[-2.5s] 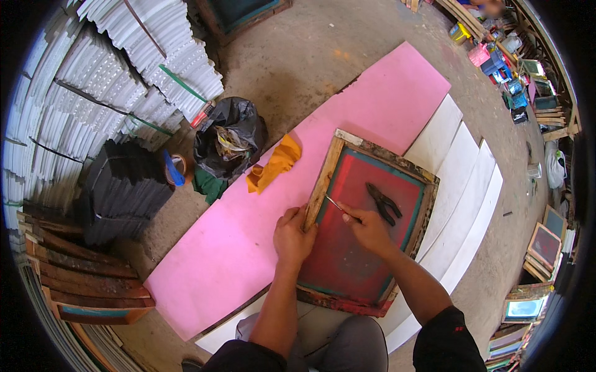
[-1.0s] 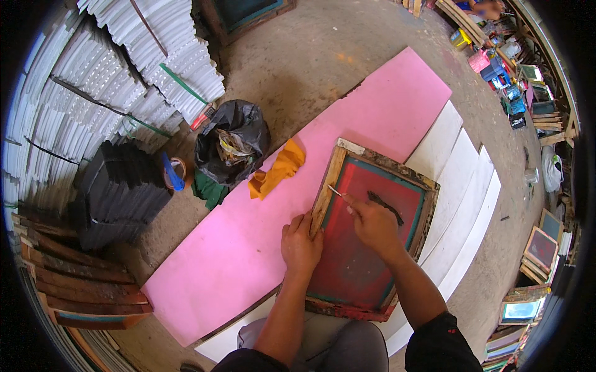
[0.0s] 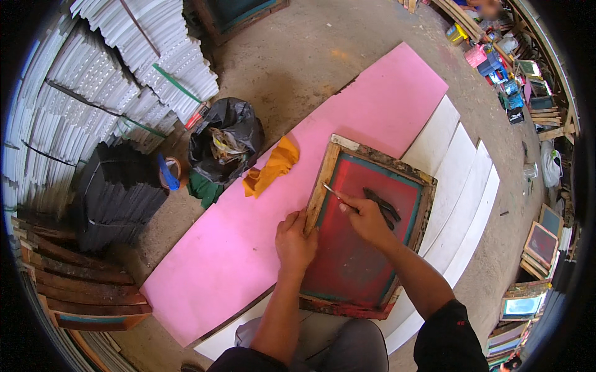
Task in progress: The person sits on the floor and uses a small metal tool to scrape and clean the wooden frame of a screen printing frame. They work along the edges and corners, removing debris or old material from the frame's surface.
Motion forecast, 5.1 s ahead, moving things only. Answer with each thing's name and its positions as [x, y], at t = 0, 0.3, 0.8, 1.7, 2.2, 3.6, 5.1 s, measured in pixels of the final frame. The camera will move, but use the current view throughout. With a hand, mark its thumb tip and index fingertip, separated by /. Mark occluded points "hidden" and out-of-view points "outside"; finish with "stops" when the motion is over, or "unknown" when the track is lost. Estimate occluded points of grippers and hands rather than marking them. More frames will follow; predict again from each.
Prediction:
red-handled screwdriver: [342, 198] [340, 196] [340, 195] [346, 183] [345, 183] [347, 182] [346, 176]
right hand: [343, 207]/[339, 189] [342, 206]/[338, 191] [340, 205]/[338, 189] [352, 198]/[346, 184] [352, 198]/[344, 180] [352, 191]/[346, 177] [349, 182]/[343, 167]

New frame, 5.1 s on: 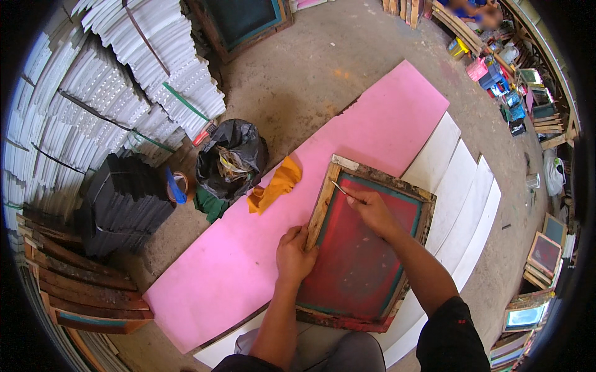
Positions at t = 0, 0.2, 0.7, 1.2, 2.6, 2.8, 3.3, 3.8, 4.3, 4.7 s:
red-handled screwdriver: [347, 194] [344, 189] [349, 194] [355, 182] [345, 178] [349, 184] stops
right hand: [350, 200]/[344, 186] [351, 202]/[347, 187] [354, 195]/[346, 187] [360, 193]/[355, 179] [353, 191]/[347, 176] [352, 187]/[347, 174] [357, 184]/[351, 175] [359, 197]/[352, 184] stops

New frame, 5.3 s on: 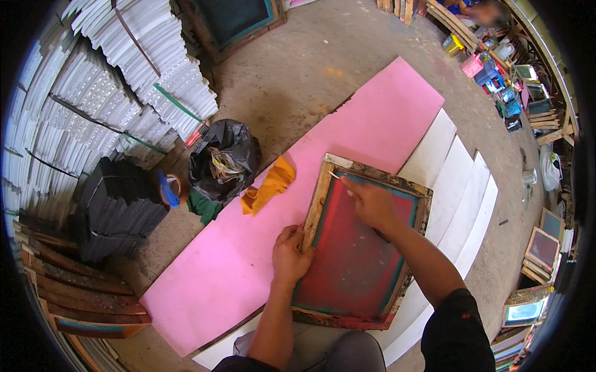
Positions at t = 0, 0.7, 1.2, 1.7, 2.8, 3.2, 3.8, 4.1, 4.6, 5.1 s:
right hand: [351, 193]/[345, 178] [358, 187]/[352, 173] [356, 186]/[351, 173] [355, 192]/[348, 175] [352, 180]/[347, 166] [354, 197]/[349, 183] [354, 199]/[349, 186] [355, 200]/[348, 187] [352, 197]/[345, 183] [351, 188]/[345, 186]

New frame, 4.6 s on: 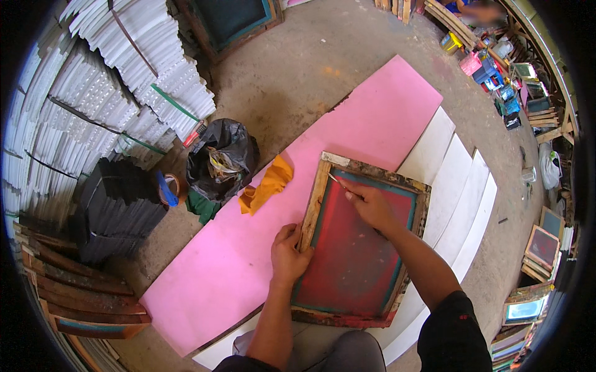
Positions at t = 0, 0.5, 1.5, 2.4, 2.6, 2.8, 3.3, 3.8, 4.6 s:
red-handled screwdriver: [345, 187] [347, 187] [342, 194] [340, 207] [340, 206] [339, 207] [337, 205] [337, 205] [397, 243]
right hand: [350, 196]/[343, 182] [349, 187]/[343, 185] [347, 207]/[340, 191] [346, 220]/[341, 207] [347, 220]/[343, 207] [347, 221]/[341, 207] [343, 217]/[338, 202] [343, 215]/[338, 199] [386, 253]/[404, 237]

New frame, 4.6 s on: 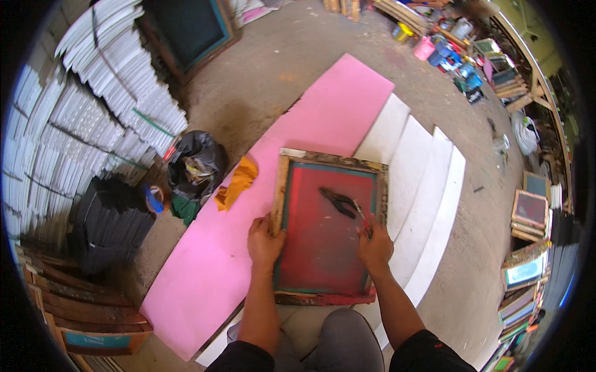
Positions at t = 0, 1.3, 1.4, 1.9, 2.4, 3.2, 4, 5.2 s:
wooden screen printing frame with red mesh: [328, 228] [350, 187] [350, 187] [350, 188] [353, 185] [360, 195] [354, 198] [354, 198]
red-handled screwdriver: [365, 221] [388, 161] [388, 166] [386, 179] [382, 172] [311, 208] [258, 205] [245, 217]
black pliers: [339, 202] [339, 202] [339, 202] [339, 202] [339, 202] [339, 202] [339, 202] [333, 176]
left hand: [282, 232]/[271, 214] [286, 205]/[267, 182] [290, 211]/[263, 184] [290, 217]/[260, 189] [289, 213]/[262, 184] [287, 207]/[270, 179] [257, 188]/[262, 187] [263, 192]/[254, 177]
right hand: [356, 232]/[371, 215] [387, 168]/[394, 159] [388, 172]/[394, 162] [387, 181]/[392, 170] [384, 177]/[389, 165] [306, 214]/[314, 218] [253, 217]/[262, 213] [324, 195]/[325, 176]

